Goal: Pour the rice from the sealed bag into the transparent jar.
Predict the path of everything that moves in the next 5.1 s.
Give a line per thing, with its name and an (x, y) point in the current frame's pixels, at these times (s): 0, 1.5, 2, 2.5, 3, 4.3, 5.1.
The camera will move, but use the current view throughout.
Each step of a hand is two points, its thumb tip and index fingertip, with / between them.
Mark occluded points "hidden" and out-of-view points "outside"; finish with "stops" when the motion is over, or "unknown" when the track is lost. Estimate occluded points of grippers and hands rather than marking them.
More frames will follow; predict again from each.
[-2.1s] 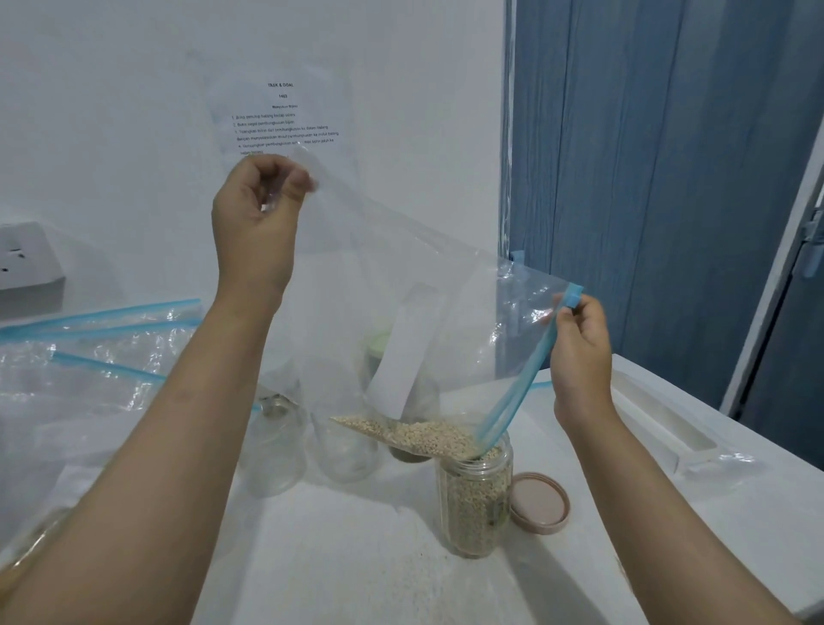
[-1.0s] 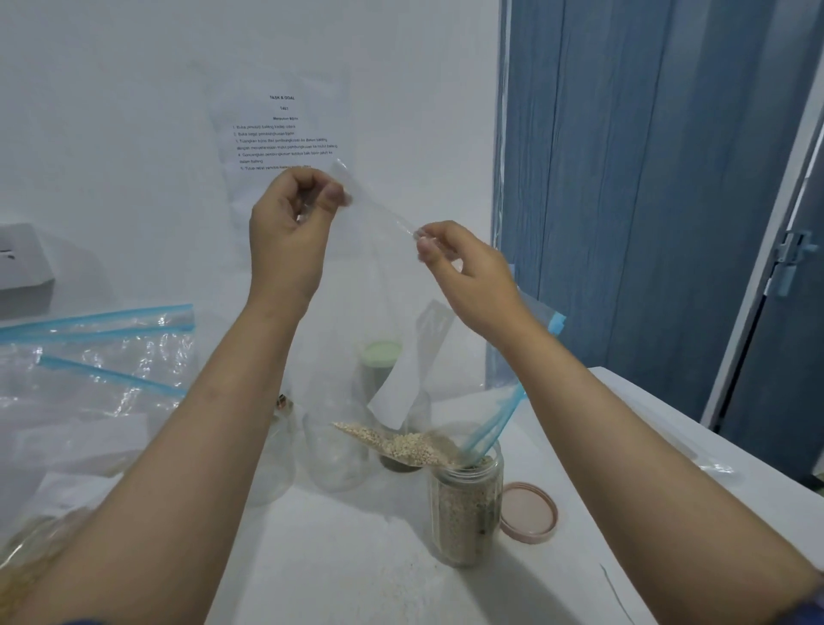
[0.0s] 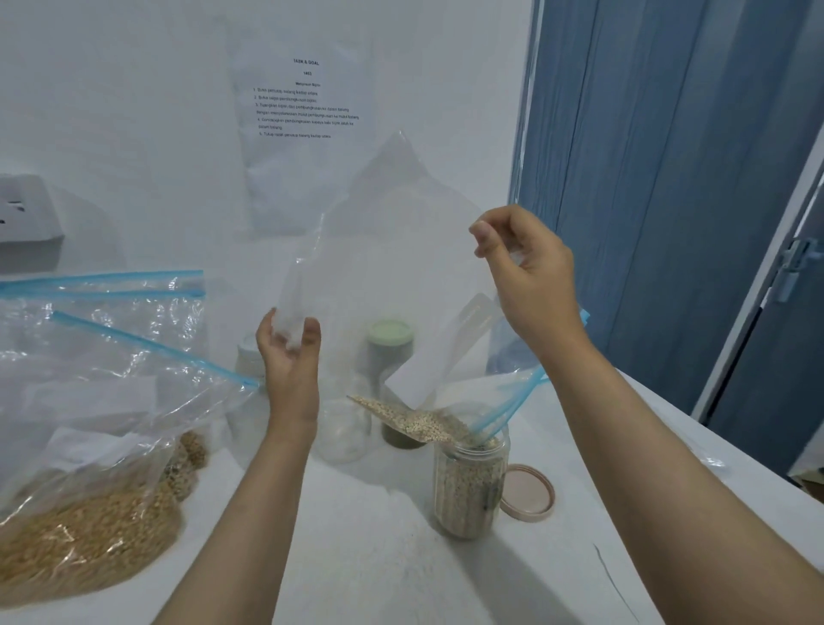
clear zip bag with blue seal (rice bag): (412, 296) (469, 286) (475, 280) (478, 274) (477, 280) (490, 292) (493, 288)
left hand: (315, 311)/(285, 310) (374, 309)/(377, 317) (377, 299)/(379, 308) (383, 292)/(385, 302) (384, 296)/(386, 303) (397, 285)/(395, 292) (401, 281)/(401, 289)
right hand: (480, 222)/(476, 236) (565, 230)/(563, 245) (564, 222)/(569, 235) (571, 218)/(575, 233) (561, 297)/(566, 312) (575, 291)/(563, 307) (582, 289)/(569, 303)

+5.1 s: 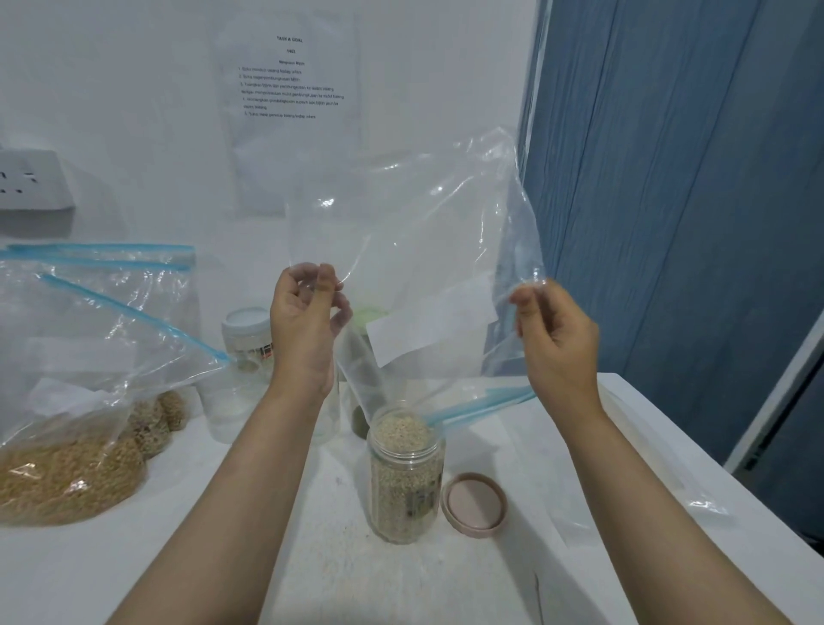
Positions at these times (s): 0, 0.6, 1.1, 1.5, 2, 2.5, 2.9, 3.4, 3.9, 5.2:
clear zip bag with blue seal (rice bag): (422, 281) (432, 277) (442, 277) (456, 270) (461, 269) (480, 267) (488, 280) (489, 273) (504, 270) (507, 285)
left hand: (327, 266)/(324, 275) (336, 255)/(333, 263) (345, 249)/(340, 258) (352, 243)/(347, 252) (353, 240)/(346, 249) (366, 232)/(361, 240) (377, 345)/(394, 344) (382, 345)/(395, 333) (378, 349)/(394, 333) (399, 396)/(396, 410)
right hand: (523, 290)/(509, 305) (541, 291)/(525, 309) (550, 299)/(530, 313) (566, 299)/(544, 311) (570, 298)/(548, 311) (582, 304)/(560, 315) (587, 328)/(563, 337) (594, 324)/(567, 332) (611, 323)/(579, 334) (623, 311)/(590, 325)

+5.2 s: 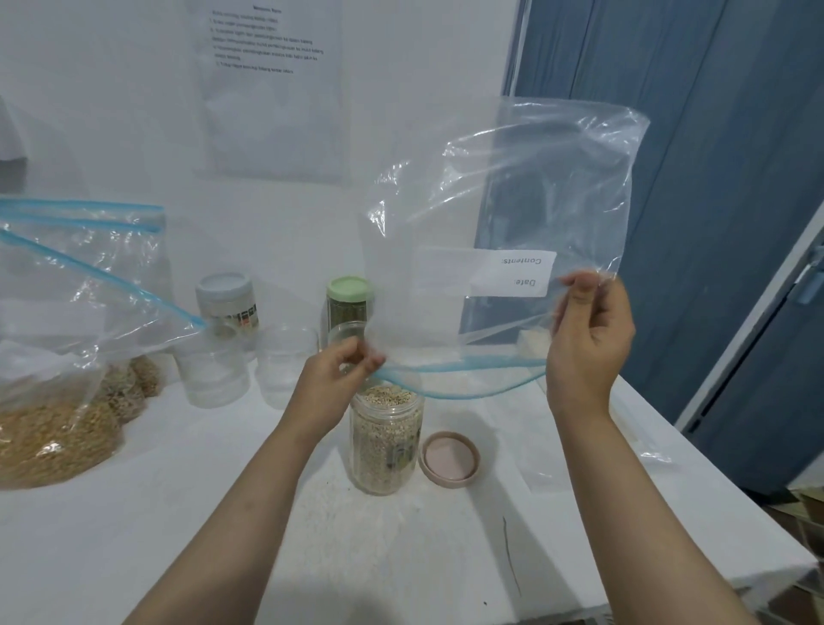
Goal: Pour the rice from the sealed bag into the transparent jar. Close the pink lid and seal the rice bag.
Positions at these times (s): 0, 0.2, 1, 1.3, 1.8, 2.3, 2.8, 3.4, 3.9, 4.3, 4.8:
clear zip bag with blue seal (rice bag): (487, 247) (475, 255) (450, 301) (466, 321) (540, 331) (545, 393) (560, 406) (582, 411) (558, 413) (558, 409) (577, 400)
long white tray: (538, 348) (538, 348) (538, 348) (538, 348) (538, 348) (538, 348) (538, 348) (538, 348) (538, 348) (722, 383) (755, 320)
left hand: (381, 356)/(377, 369) (353, 338)/(350, 310) (343, 281)/(353, 282) (370, 265)/(379, 274) (456, 243)/(462, 247) (485, 319)/(453, 318) (515, 391)/(487, 373) (516, 456)/(539, 429) (497, 446)/(506, 434) (501, 449)/(503, 425) (537, 444)/(517, 414)
right hand: (592, 272)/(562, 284) (567, 280)/(562, 286) (531, 327)/(560, 302) (548, 321)/(553, 325) (644, 279)/(634, 262) (608, 348)/(597, 340) (608, 364)/(608, 345) (660, 444)/(651, 436) (631, 406)/(623, 406) (636, 408)/(661, 423) (689, 351)/(685, 327)

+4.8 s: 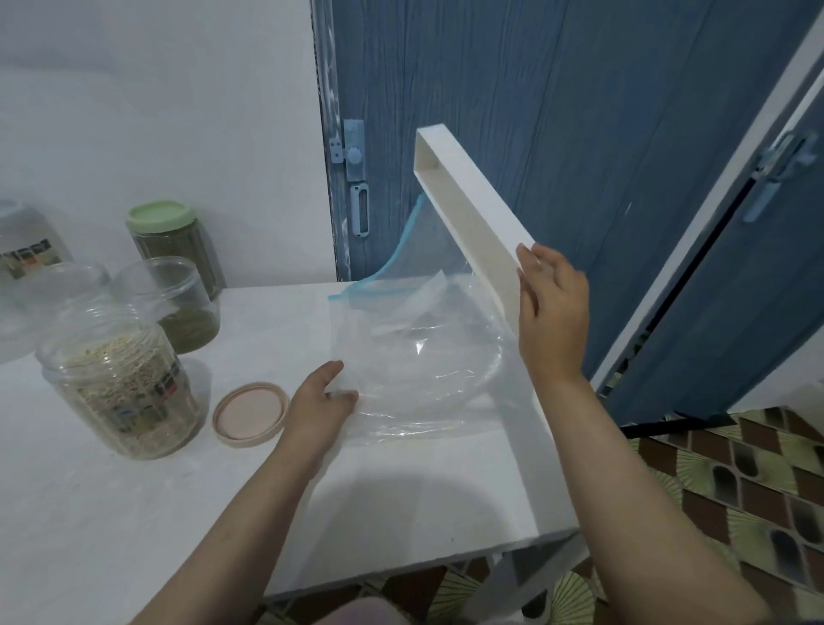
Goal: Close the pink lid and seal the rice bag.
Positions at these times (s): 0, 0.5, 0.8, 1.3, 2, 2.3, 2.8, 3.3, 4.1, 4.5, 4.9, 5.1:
clear zip bag with blue seal (rice bag): (412, 341) (408, 359) (388, 360) (390, 354) (379, 361) (392, 356) (405, 370) stops
pink jar lid: (251, 414) (251, 414) (251, 414) (251, 414) (251, 414) (251, 414) (251, 414) (251, 414) (251, 414) (251, 414) (237, 417) (225, 420)
long white tray: (476, 225) (445, 184) (439, 230) (366, 348) (440, 352) (455, 368) (464, 372) (469, 322) (462, 361) stops
left hand: (351, 393)/(340, 360) (341, 406)/(343, 383) (343, 404)/(330, 380) (350, 403)/(336, 373) (336, 415)/(332, 380) (331, 415)/(328, 379) (333, 422)/(331, 386) (348, 422)/(334, 390) (303, 389)/(303, 353) (116, 379)/(42, 334) (108, 390)/(57, 332) (86, 390)/(58, 334)
right hand: (524, 278)/(524, 248) (523, 271)/(523, 236) (506, 290)/(503, 265) (416, 377)/(392, 350) (500, 407)/(488, 396) (515, 417)/(492, 396) (513, 434)/(500, 422) (530, 380)/(499, 353) (417, 361)/(398, 343) (250, 398)/(246, 365) (196, 440)/(234, 378) (180, 441)/(215, 371)

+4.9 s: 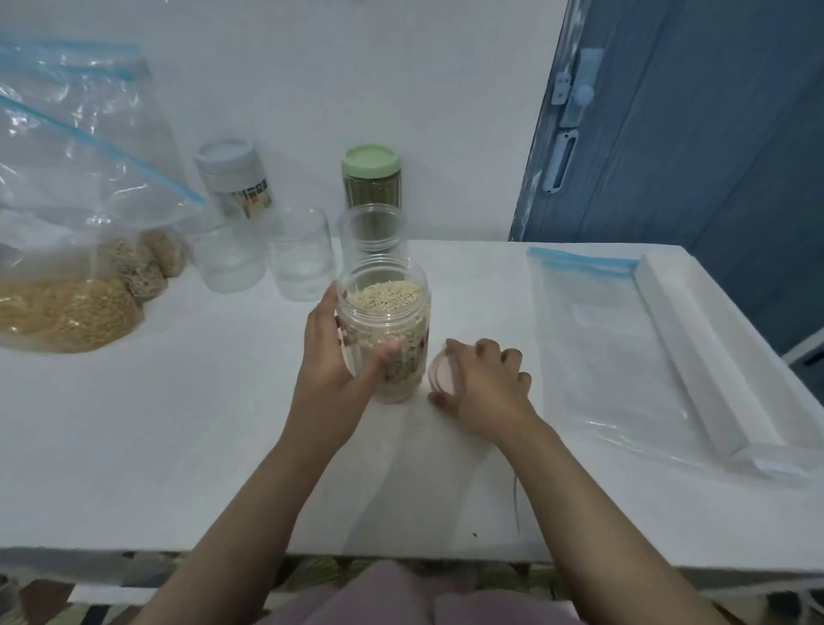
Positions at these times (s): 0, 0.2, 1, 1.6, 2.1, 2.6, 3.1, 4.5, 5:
transparent jar of rice: (386, 335) (383, 332) (371, 340) (375, 340) (377, 343) (372, 340) (375, 342) (377, 333) (252, 91)
pink jar lid: (449, 374) (452, 377) (384, 281) (389, 281) (387, 286) (389, 288) (384, 288) (376, 288) (242, 3)
left hand: (395, 340)/(344, 277) (384, 339)/(348, 280) (331, 277)/(366, 259) (331, 269)/(378, 262) (334, 269)/(379, 266) (337, 274)/(375, 264) (378, 347)/(377, 268) (349, 285)/(364, 269) outside/(239, 1)
right hand: (426, 392)/(450, 336) (424, 393)/(448, 328) (376, 305)/(404, 254) (402, 294)/(409, 242) (400, 285)/(409, 260) (424, 280)/(418, 270) (387, 316)/(420, 259) (414, 284)/(404, 261) (294, 4)/outside

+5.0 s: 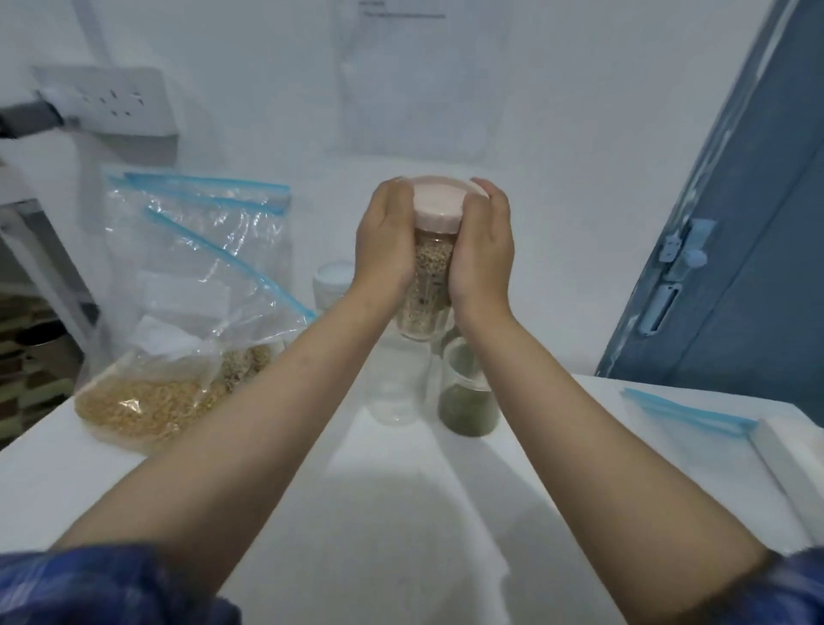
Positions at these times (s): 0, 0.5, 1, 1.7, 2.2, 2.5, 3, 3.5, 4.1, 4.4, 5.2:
transparent jar of rice: (430, 268) (403, 277) (400, 311) stops
pink jar lid: (438, 201) (411, 234) (402, 283) stops
clear jar with pale blue lid: (335, 290) (335, 290) (335, 290) (349, 300) (342, 288) (341, 229) (352, 358) (369, 519) (372, 518) (376, 516) (373, 529)
left hand: (400, 183)/(422, 189) (390, 231)/(401, 225) (384, 279)/(393, 276) (325, 246)/(323, 235) (314, 256)/(316, 241) (302, 195)/(307, 172) (287, 304)/(308, 288) (322, 457)/(340, 453) (289, 454)/(356, 442) (289, 453)/(356, 444) (341, 552)/(357, 450)
right hand: (476, 198)/(469, 179) (434, 233)/(434, 223) (425, 286)/(428, 270) (358, 253)/(370, 264) (353, 252)/(365, 263) (344, 190)/(368, 189) (365, 314)/(371, 294) (385, 483)/(393, 454) (404, 481)/(413, 426) (416, 501)/(437, 438) (354, 544)/(408, 443)

